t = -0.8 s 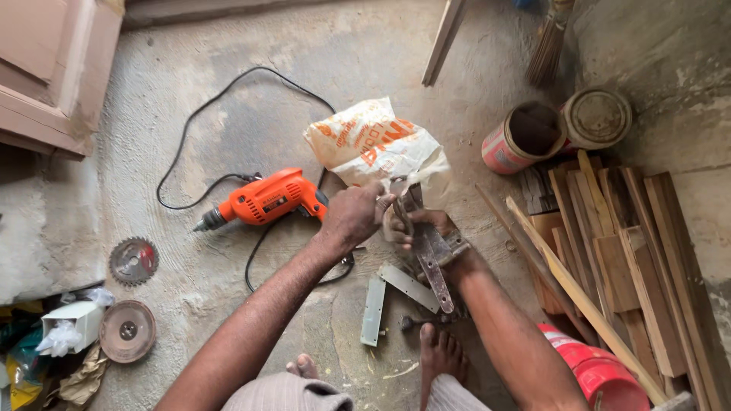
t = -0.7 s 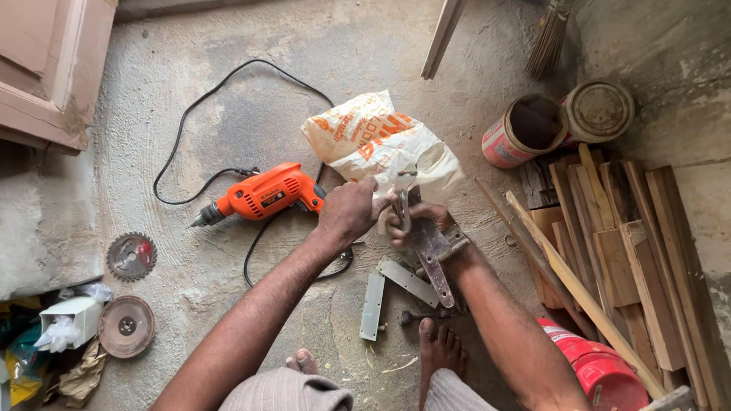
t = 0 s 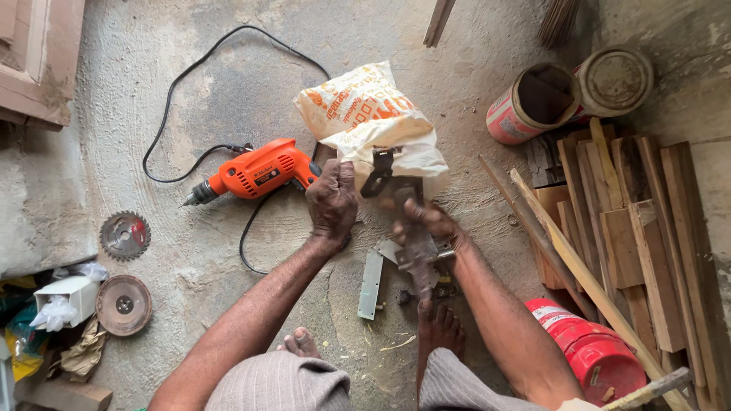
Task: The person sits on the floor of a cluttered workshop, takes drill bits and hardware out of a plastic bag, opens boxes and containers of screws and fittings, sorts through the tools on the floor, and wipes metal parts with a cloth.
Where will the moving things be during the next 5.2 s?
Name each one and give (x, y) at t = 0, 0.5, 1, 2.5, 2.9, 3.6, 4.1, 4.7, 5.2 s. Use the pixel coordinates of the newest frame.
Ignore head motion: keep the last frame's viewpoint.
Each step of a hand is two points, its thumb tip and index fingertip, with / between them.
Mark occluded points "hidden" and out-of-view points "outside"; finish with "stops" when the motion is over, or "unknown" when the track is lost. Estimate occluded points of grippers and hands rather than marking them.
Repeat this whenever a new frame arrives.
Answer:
white plastic bag with orange print: (368, 120) (367, 115) (364, 118) (365, 129) (361, 132) (365, 129) (357, 126) (357, 138) (357, 153)
bunch of dark metal door latch hardware: (413, 234) (397, 215) (412, 179) (388, 197) stops
grey rectangular metal plate: (392, 252) (392, 252) (392, 252) (398, 254) (464, 229) (411, 197) (394, 192) (376, 186) (376, 186)
left hand: (353, 165)/(350, 175) (380, 171)/(372, 184) (387, 186)/(377, 191) (370, 180)/(357, 185) (379, 180)/(367, 186) (375, 199)/(362, 203) (334, 148)/(332, 159) (358, 155)/(349, 172) (350, 175)/(338, 189)
right hand: (405, 203)/(388, 204) (383, 179)/(374, 183) (382, 143)/(379, 142) (415, 260)/(423, 226) (450, 249)/(446, 238) (398, 213)/(389, 200) (374, 167)/(370, 149) (453, 245)/(451, 218) (456, 287)/(476, 265)

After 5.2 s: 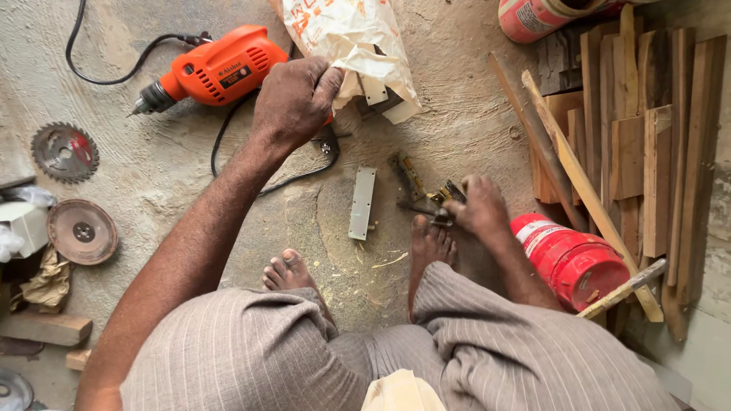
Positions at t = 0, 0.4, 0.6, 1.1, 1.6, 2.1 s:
white plastic bag with orange print: (348, 40) (348, 38) (345, 26) (338, 4) outside outside
grey rectangular metal plate: (362, 203) (362, 203) (362, 203) (362, 203) (374, 184) (375, 74)
tarnished brass door bolt: (405, 177) (405, 177) (406, 161) (386, 96) hidden hidden
dark brass door bolt: (452, 194) (425, 166) hidden hidden hidden hidden
left hand: (341, 68)/(324, 88) (351, 66)/(335, 90) (354, 71)/(340, 91) (369, 82)/(352, 92) (358, 66)/(341, 80) (355, 38)/(347, 61)
right hand: (443, 204)/(465, 182) (424, 178)/(436, 169) (401, 175)/(426, 154) (390, 67)/(376, 68) (391, 187)/(374, 178) (411, 93)/(441, 76)

